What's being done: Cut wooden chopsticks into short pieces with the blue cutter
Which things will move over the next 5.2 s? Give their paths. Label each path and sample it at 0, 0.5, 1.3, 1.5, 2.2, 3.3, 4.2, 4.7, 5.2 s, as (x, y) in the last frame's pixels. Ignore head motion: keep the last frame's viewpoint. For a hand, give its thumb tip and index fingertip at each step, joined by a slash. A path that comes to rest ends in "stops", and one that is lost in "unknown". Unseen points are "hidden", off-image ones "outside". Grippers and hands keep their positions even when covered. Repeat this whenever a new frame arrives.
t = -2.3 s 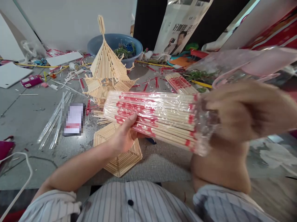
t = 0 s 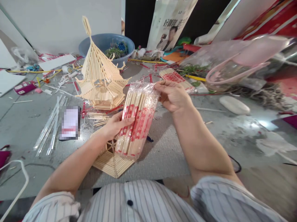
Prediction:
plastic pack of chopsticks: (136, 122) (138, 133) (130, 136) (130, 136) (131, 134) (131, 136) (131, 135) (128, 132) (138, 136)
bunch of wrapped chopsticks: hidden hidden hidden hidden hidden (144, 113) (142, 117) (157, 116) (147, 135)
left hand: (136, 118)/(137, 115) (116, 99)/(121, 99) (110, 104)/(112, 106) (107, 105)/(110, 108) (106, 100)/(107, 106) (114, 110)/(113, 115) (110, 103)/(110, 106) (99, 99)/(106, 98) (97, 106)/(102, 106)
right hand: (152, 87)/(156, 87) (129, 95)/(134, 94) (114, 98)/(112, 100) (114, 100)/(114, 102) (141, 108)/(147, 112) (132, 88)/(134, 89) (131, 105)/(135, 106) (131, 106)/(138, 103) (121, 128)/(124, 122)

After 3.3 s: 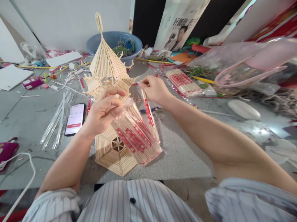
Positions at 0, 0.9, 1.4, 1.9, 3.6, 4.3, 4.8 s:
plastic pack of chopsticks: (136, 134) (135, 133) (132, 131) (143, 136) (166, 75) stops
bunch of wrapped chopsticks: (148, 112) (147, 117) (164, 116) (153, 134) (142, 104) (141, 102) (139, 90)
left hand: (123, 107)/(121, 112) (119, 100)/(118, 103) (108, 96)/(114, 95) (107, 102)/(112, 102) (125, 105)/(125, 102) (141, 115)/(134, 112) unknown
right hand: (139, 86)/(141, 87) (138, 103)/(141, 105) (140, 104)/(147, 102) (128, 126)/(132, 120) (149, 80)/(146, 82) (141, 102)/(142, 101) (140, 93)/(137, 91)

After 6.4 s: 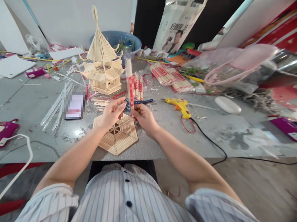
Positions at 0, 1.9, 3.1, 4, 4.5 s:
clear and red chopstick wrapper: (130, 88) (111, 75) hidden hidden hidden
wooden chopstick: hidden (188, 87) (146, 102) (146, 105) (145, 109)
wooden chopstick: hidden (186, 94) (143, 111) (142, 117) (142, 121)
short chopstick piece: hidden hidden hidden (106, 101) (128, 124)
left hand: (127, 103)/(127, 100) (103, 95)/(109, 97) (102, 111)/(103, 113) (103, 109)/(105, 108) (128, 122)/(125, 127)
right hand: (131, 111)/(133, 111) (212, 85)/(194, 88) (148, 100)/(145, 100) (151, 102)/(144, 102) (151, 101)/(143, 104)

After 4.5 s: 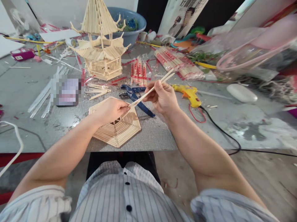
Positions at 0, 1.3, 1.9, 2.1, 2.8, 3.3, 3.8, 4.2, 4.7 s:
wooden chopstick: (149, 92) (146, 75) (132, 63) (123, 62) (120, 76) (118, 73) (110, 66) (121, 48) (102, 55)
wooden chopstick: (151, 91) (148, 80) (156, 79) (149, 78) stops
short chopstick piece: (128, 111) (124, 94) (121, 90) (120, 89) (123, 94) (123, 96) (117, 90) (116, 87) (105, 80)
blue cutter: (137, 99) (137, 99) (137, 99) (137, 99) (137, 99) (137, 99) (137, 99) (136, 95) (153, 63)
left hand: (128, 109)/(124, 115) (122, 98)/(119, 104) (121, 96)/(119, 101) (122, 96)/(121, 99) (129, 100)/(128, 100) (130, 101)/(128, 102) (124, 95)/(124, 99) (119, 92)/(119, 98) (112, 83)/(114, 85)
right hand: (158, 80)/(146, 88) (163, 75)/(151, 81) (152, 91)/(156, 76) (149, 93)/(152, 76) (126, 116)/(122, 92) (124, 116)/(120, 94) (133, 98)/(132, 93) (139, 103)/(140, 103) (150, 86)/(156, 91)

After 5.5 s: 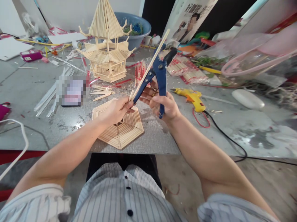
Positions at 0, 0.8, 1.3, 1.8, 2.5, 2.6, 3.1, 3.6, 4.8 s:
wooden chopstick: (150, 65) (147, 71) (146, 93) (145, 94) (155, 87) (155, 87) (153, 88) (149, 92) (148, 93)
short chopstick piece: (131, 96) (131, 97) (134, 108) (135, 110) (94, 78) (94, 78) (88, 75) stops
blue cutter: (159, 73) (172, 82) (175, 74) (171, 77) (181, 72) (181, 72) (176, 72) (170, 72) (169, 73)
left hand: (135, 102)/(130, 108) (133, 104)/(130, 110) (137, 113)/(135, 117) (137, 116)/(133, 121) (106, 82)/(108, 83) (102, 80)/(104, 81) (98, 77)/(100, 75) (101, 77)/(101, 77) (101, 76)/(104, 75)
right hand: (153, 95)/(141, 88) (158, 86)/(158, 91) (142, 98)/(146, 97) (139, 101)/(141, 99) (147, 94)/(152, 92) (147, 94)/(152, 92) (146, 93)/(150, 94) (144, 96)/(149, 94) (144, 97)/(148, 95)

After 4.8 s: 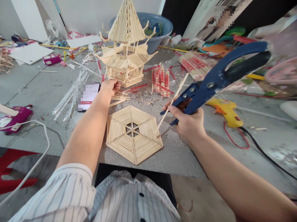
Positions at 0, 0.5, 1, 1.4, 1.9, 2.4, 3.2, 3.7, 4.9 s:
wooden chopstick: (172, 103) (172, 103) (172, 103) (172, 103) (174, 100) (177, 97) (170, 103) (162, 106) (159, 110)
short chopstick piece: (103, 78) (103, 78) (103, 78) (103, 78) (103, 77) (126, 88) (158, 117) (152, 111) (152, 118)
blue cutter: (210, 84) (210, 85) (210, 85) (210, 85) (209, 83) (207, 82) (204, 83) (197, 87) (182, 91)
left hand: (116, 80)/(119, 78) (117, 80)/(119, 79) (116, 79)/(119, 79) (116, 80)/(119, 78) (116, 81)/(116, 81) (127, 91)/(129, 94) (159, 121)/(158, 123) (152, 115)/(150, 120) (154, 121)/(153, 123)
right hand: (167, 107)/(171, 104) (167, 107)/(170, 105) (167, 107)/(172, 104) (167, 107)/(171, 105) (167, 106)/(172, 104) (167, 104)/(173, 101) (165, 109)/(168, 104) (162, 110)/(165, 106) (158, 115)/(161, 109)

